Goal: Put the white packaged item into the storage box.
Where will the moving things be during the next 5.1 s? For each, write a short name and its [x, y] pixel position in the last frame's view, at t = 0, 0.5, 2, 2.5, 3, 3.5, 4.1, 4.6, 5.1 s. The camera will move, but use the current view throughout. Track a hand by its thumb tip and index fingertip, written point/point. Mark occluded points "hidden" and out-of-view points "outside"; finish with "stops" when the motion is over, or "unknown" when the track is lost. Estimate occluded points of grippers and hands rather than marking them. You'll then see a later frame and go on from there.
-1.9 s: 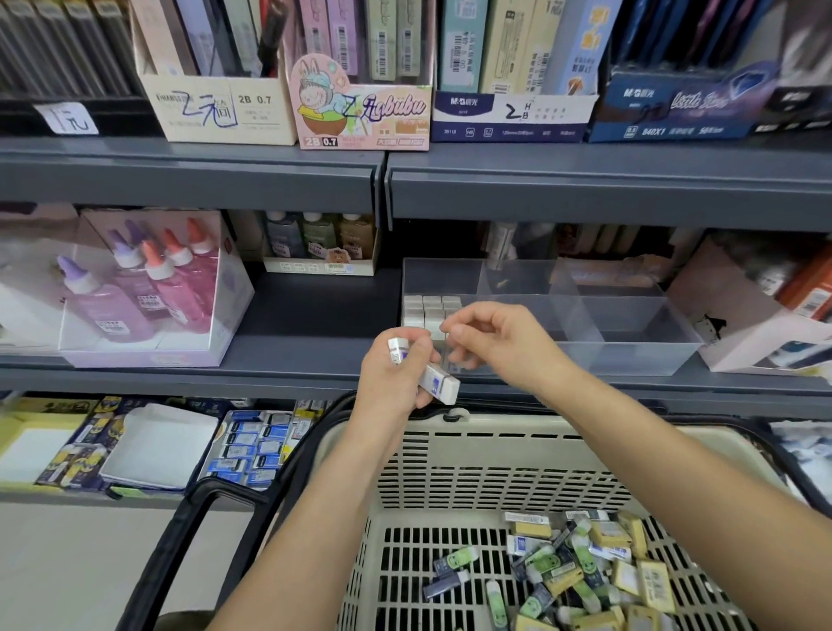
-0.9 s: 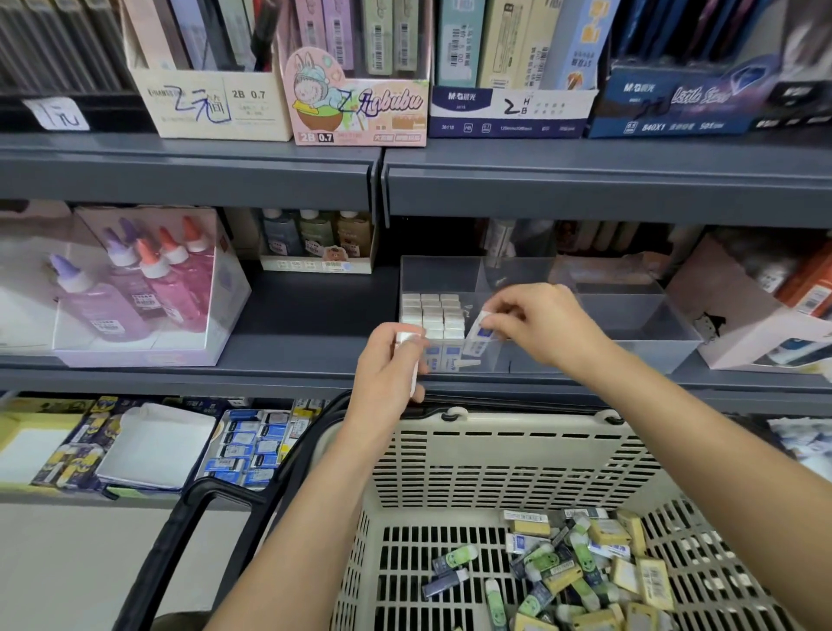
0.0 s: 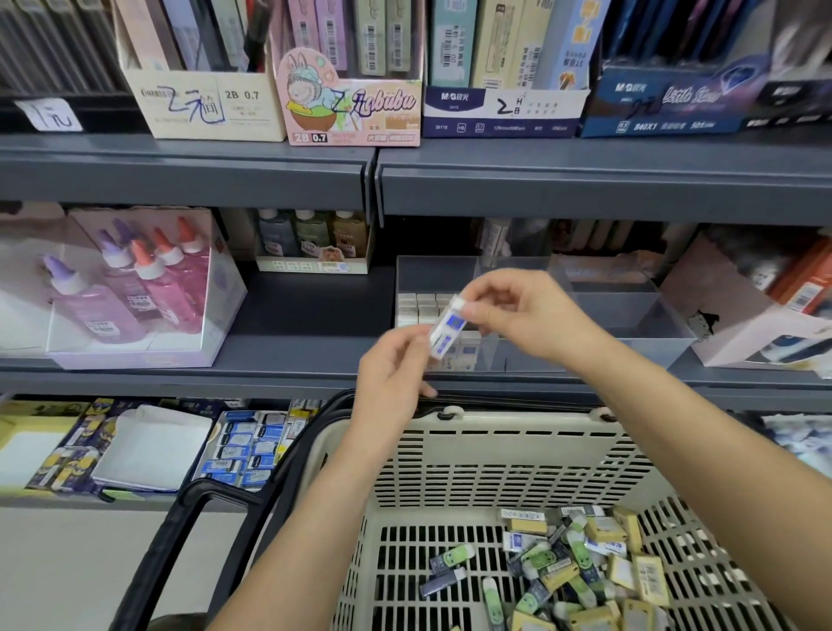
white eraser with blue label: [447, 327] [469, 329] hidden hidden hidden hidden hidden hidden hidden
white eraser with blue label: hidden hidden hidden hidden hidden [476, 575] [467, 589] [456, 571] [437, 552]
white eraser with blue label: hidden hidden hidden outside outside outside outside [514, 566] [451, 551]
left hand: [417, 337]/[434, 327] [403, 345]/[395, 315] outside/[494, 569] outside/[472, 572] outside/[500, 603] [492, 587]/[493, 583] [495, 590]/[490, 574] [472, 530]/[486, 550] [470, 539]/[463, 531]
right hand: [458, 303]/[462, 302] [470, 314]/[465, 318] outside/[542, 581] outside/[512, 577] outside/[509, 617] outside outside/[519, 620] [526, 575]/[526, 556] outside/[468, 617]

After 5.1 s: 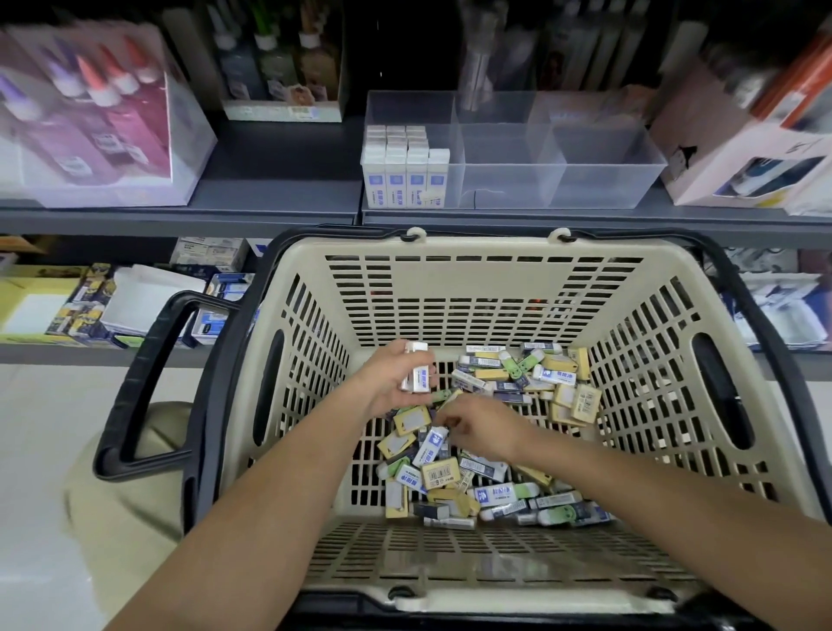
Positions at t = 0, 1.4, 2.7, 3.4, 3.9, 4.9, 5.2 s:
white eraser with blue label: [408, 370] [430, 398] [424, 402] [426, 387] [397, 367] [413, 346] [426, 334]
white eraser with blue label: [420, 368] [438, 395] [432, 402] [435, 390] [407, 367] [422, 345] [436, 333]
white eraser with blue label: [430, 445] [446, 372] [437, 374] [444, 387] [415, 365] [432, 342] [446, 327]
white eraser with blue label: [495, 494] [495, 494] [482, 475] [461, 385] [426, 364] [443, 340] [456, 327]
white eraser with blue label: [410, 477] [410, 477] [410, 477] [410, 477] [404, 472] [461, 350] [474, 320]
left hand: [437, 358]/[432, 355] [464, 388]/[451, 378] [458, 401]/[443, 387] [468, 386]/[462, 383] [440, 366]/[427, 359] [455, 342]/[449, 336] [467, 334]/[464, 320]
right hand: [451, 434]/[434, 420] [482, 475]/[494, 454] [475, 459]/[478, 461] [464, 387]/[466, 384] [407, 466]/[414, 451] [455, 357]/[461, 349] [471, 341]/[471, 301]

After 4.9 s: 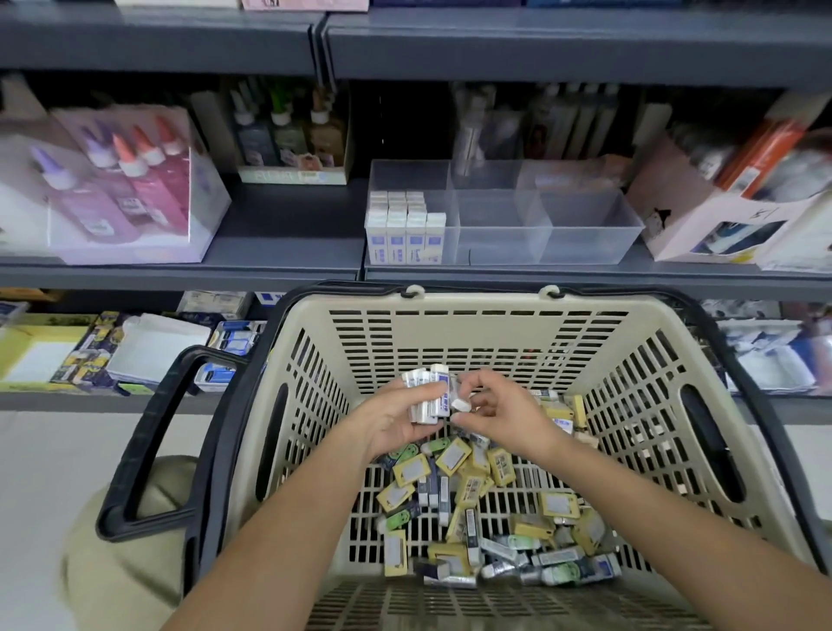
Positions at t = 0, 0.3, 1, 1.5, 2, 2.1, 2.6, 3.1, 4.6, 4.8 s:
white eraser with blue label: [412, 396] [425, 384] [383, 248] [373, 231] [372, 233] [371, 233] [369, 232] [372, 231] stops
white eraser with blue label: [421, 396] [434, 384] [396, 251] [382, 234] [383, 234] [382, 233] [379, 233] [382, 228] [390, 245] [395, 244]
white eraser with blue label: [430, 394] [443, 382] [408, 260] [396, 238] [396, 236] [395, 235] [392, 240] [401, 239] [450, 173] [437, 196]
white eraser with blue label: [441, 392] [453, 381] [427, 257] [412, 239] [412, 241] [411, 242] [409, 240] [451, 178] [431, 201] hidden
white eraser with blue label: [459, 401] [471, 371] [465, 266] [452, 184] [440, 213] [435, 217] hidden hidden hidden hidden
left hand: [453, 392]/[447, 385] [464, 386]/[461, 371] [432, 254]/[416, 234] [421, 245]/[404, 226] [422, 241]/[403, 221] [421, 240]/[402, 220] [417, 234]/[405, 217] [410, 239]/[408, 223] stops
right hand: [453, 408]/[459, 400] [469, 392]/[467, 353] [476, 256]/[468, 232] [457, 165]/[467, 167] [434, 204]/[434, 201] [430, 208]/[429, 210] [407, 212]/[400, 211] [463, 157]/[461, 153] [462, 159]/[454, 154] [445, 183]/[435, 183]

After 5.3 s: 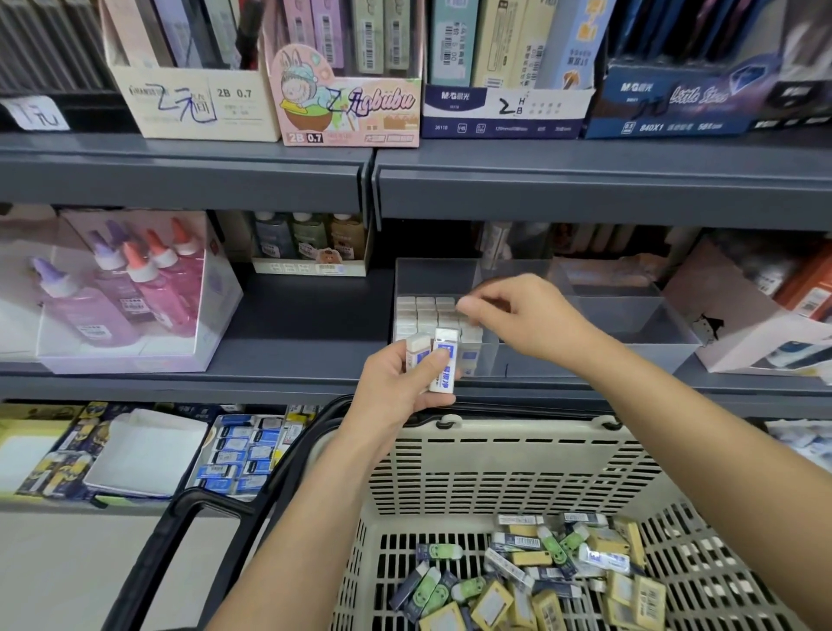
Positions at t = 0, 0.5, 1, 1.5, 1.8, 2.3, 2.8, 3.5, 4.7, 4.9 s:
white eraser with blue label: [417, 354] [409, 354] [421, 346] [434, 351] [459, 358] [495, 316] [488, 347] stops
white eraser with blue label: [445, 360] [481, 286] [464, 304] [465, 307] [467, 306] stops
white eraser with blue label: [603, 558] [603, 558] [603, 558] [603, 558] [603, 558] [603, 558] [603, 558] [595, 571] [548, 567] [513, 580]
left hand: [444, 350]/[447, 343] [419, 344]/[422, 337] [428, 342]/[430, 326] [435, 353]/[436, 332] [448, 355]/[451, 339] [408, 348]/[389, 321] [417, 368]/[410, 347] [490, 529]/[491, 522] [530, 607]/[522, 592] [519, 591]/[519, 583]
right hand: [456, 303]/[455, 311] [497, 266]/[491, 263] [471, 285]/[466, 282] [461, 296]/[450, 297] [463, 340]/[453, 327] [491, 309]/[503, 303] [508, 359]/[504, 325] [599, 587]/[595, 525] [530, 579]/[552, 578] [510, 568]/[530, 577]

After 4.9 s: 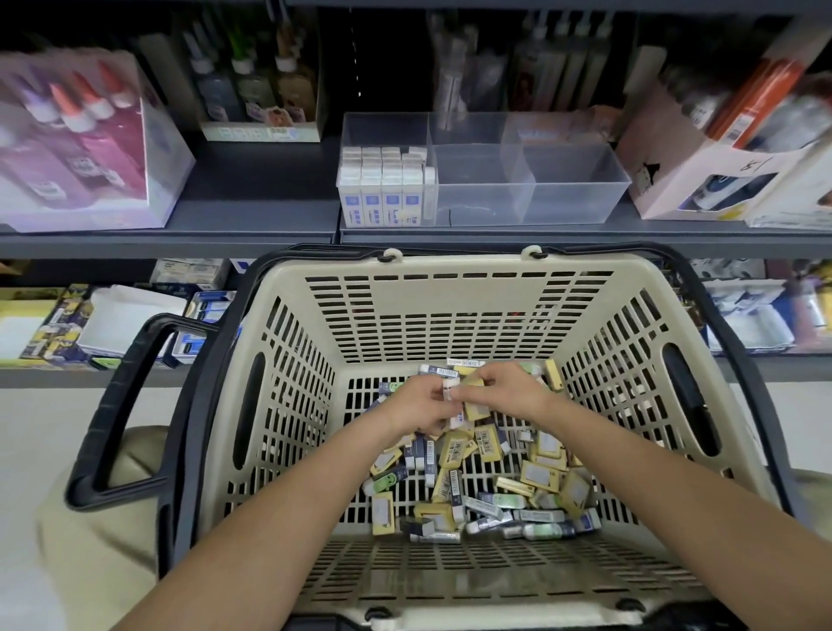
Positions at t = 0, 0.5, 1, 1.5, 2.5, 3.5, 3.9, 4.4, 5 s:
white eraser with blue label: [452, 394] [425, 383] [409, 355] [413, 299] [361, 194] [370, 197] [394, 172] [434, 120] [425, 134]
white eraser with blue label: [465, 363] [464, 366] [456, 363] [456, 296] [427, 168] [426, 170] hidden hidden hidden
left hand: [458, 403]/[459, 398] [429, 379]/[421, 384] [424, 353]/[427, 358] [436, 289]/[439, 293] [378, 197]/[384, 205] [380, 208]/[392, 205] [385, 195]/[388, 181] [357, 196]/[337, 166] [360, 194]/[342, 167]
right hand: [451, 386]/[470, 398] [481, 371]/[477, 364] [468, 368]/[463, 365] [469, 313]/[463, 282] [418, 166]/[428, 165] [408, 143]/[401, 143] [411, 172]/[400, 162] [445, 117]/[448, 117] [427, 120]/[434, 121]

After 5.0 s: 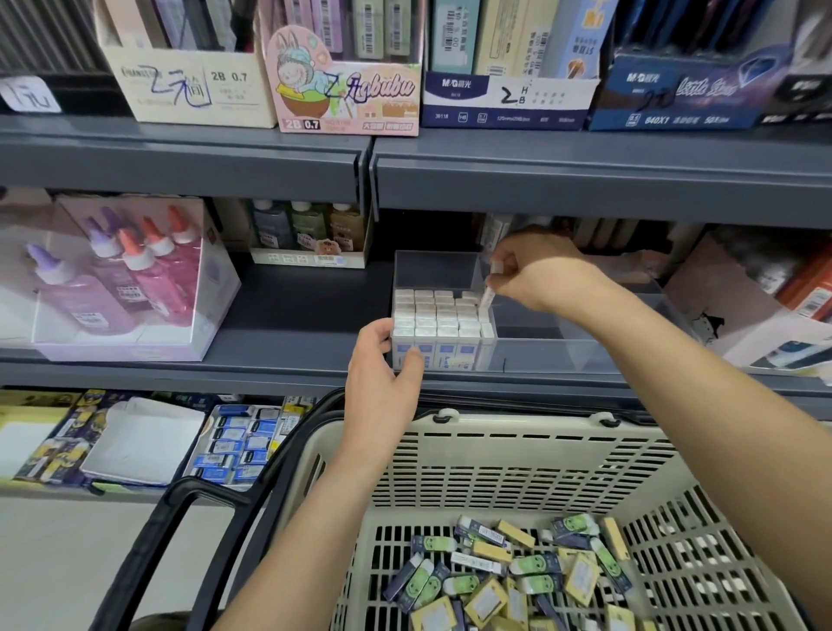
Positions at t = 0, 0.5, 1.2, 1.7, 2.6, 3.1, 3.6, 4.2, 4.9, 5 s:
white eraser with blue label: [489, 294] [488, 299] [450, 301] [413, 340] [434, 347] [489, 292] [485, 306] stops
left hand: [415, 346]/[399, 319] [415, 346]/[400, 319] [443, 348]/[419, 313] [426, 338]/[423, 320] [448, 353]/[443, 322] [424, 349]/[403, 312] [420, 357]/[404, 321] [532, 604]/[519, 572] outside outside/[513, 630]
right hand: [485, 273]/[493, 274] [485, 274]/[493, 268] [460, 298]/[454, 292] [479, 294]/[477, 314] [452, 332]/[443, 320] [495, 281]/[494, 277] [502, 303]/[491, 304] outside outside outside

